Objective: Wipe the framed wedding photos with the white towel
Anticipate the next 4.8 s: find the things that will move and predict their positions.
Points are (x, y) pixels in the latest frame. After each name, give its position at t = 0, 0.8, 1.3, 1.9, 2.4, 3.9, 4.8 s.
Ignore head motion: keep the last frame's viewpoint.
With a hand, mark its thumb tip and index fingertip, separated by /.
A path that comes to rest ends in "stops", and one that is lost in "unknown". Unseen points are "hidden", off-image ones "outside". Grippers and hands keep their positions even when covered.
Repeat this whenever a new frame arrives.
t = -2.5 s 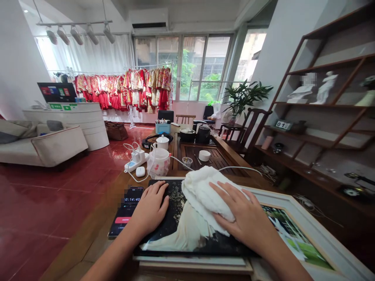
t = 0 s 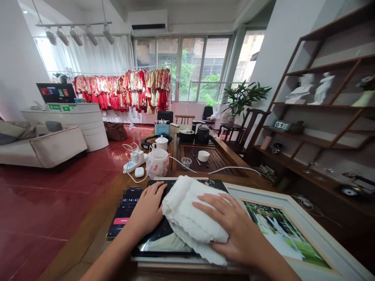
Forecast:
white towel: (196, 217) (195, 221) (199, 211) (204, 201) (207, 198) stops
right hand: (214, 235)/(195, 205) (216, 240)/(195, 207) (215, 231)/(200, 201) (215, 220)/(205, 194) (216, 214)/(208, 190) (216, 216)/(206, 190) (217, 213)/(208, 187)

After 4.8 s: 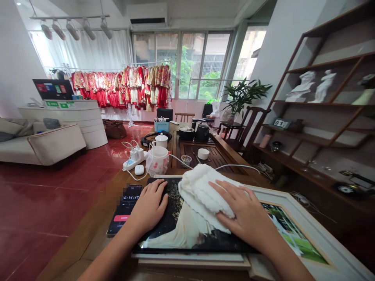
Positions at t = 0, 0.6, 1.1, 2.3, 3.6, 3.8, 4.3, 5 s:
white towel: (209, 194) (206, 205) (195, 218) (210, 197) (197, 215) (195, 217) (207, 202) (213, 197)
right hand: (219, 211)/(210, 185) (228, 221)/(205, 197) (220, 233)/(195, 210) (224, 213)/(208, 192) (221, 231)/(196, 208) (224, 234)/(195, 210) (224, 218)/(206, 196) (225, 210)/(213, 190)

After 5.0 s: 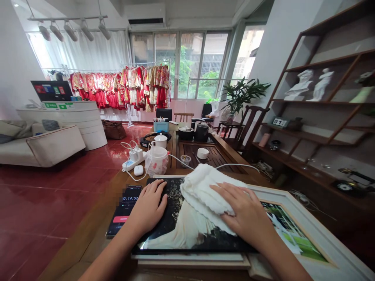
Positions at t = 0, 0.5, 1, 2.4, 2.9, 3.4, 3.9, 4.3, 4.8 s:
white towel: (212, 195) (195, 215) (204, 203) (209, 197) (193, 219) (212, 196) (195, 217) (209, 196) (195, 217)
right hand: (224, 208)/(211, 188) (218, 229)/(196, 204) (221, 219)/(205, 195) (221, 209)/(210, 189) (217, 234)/(194, 209) (221, 208)/(212, 187) (218, 232)/(196, 206) (221, 209)/(210, 187) (219, 234)/(195, 206)

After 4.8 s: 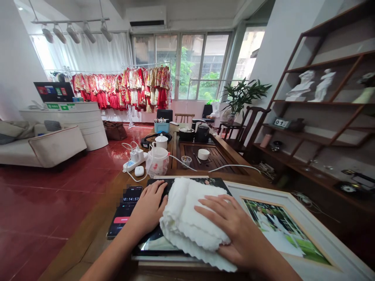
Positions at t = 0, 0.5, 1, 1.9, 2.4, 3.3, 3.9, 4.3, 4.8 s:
white towel: (195, 221) (206, 203) (202, 208) (209, 199) (193, 223) (196, 224) (205, 205) (198, 216) (198, 216)
right hand: (219, 238)/(195, 210) (218, 219)/(206, 195) (217, 222)/(202, 198) (222, 213)/(210, 191) (222, 241)/(195, 214) (223, 239)/(197, 215) (221, 221)/(205, 197) (222, 230)/(200, 205) (224, 233)/(200, 207)

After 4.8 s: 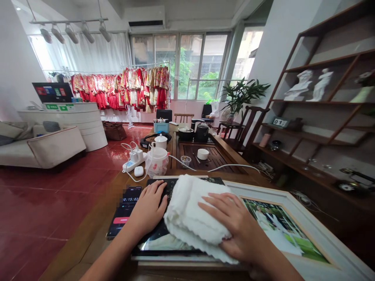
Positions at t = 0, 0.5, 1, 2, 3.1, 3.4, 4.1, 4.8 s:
white towel: (197, 215) (206, 203) (194, 222) (196, 215) (204, 204) (209, 196) stops
right hand: (223, 233)/(199, 206) (220, 217)/(207, 193) (219, 238)/(195, 211) (215, 236)/(194, 215) (218, 219)/(202, 197) (219, 212)/(207, 191) stops

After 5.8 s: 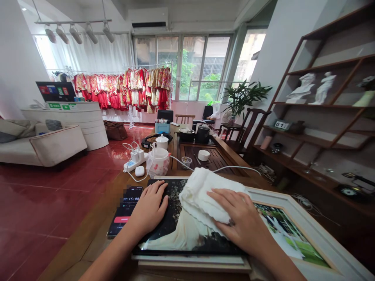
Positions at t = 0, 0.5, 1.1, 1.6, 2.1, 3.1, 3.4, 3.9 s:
white towel: (210, 200) (202, 208) (196, 215) (207, 201) (201, 209) (201, 208) (212, 197) (196, 214)
right hand: (218, 216)/(208, 195) (217, 223)/(202, 202) (214, 236)/(196, 212) (217, 224)/(204, 200) (219, 228)/(196, 203) (218, 225)/(198, 199) (218, 214)/(208, 190) (217, 234)/(194, 207)

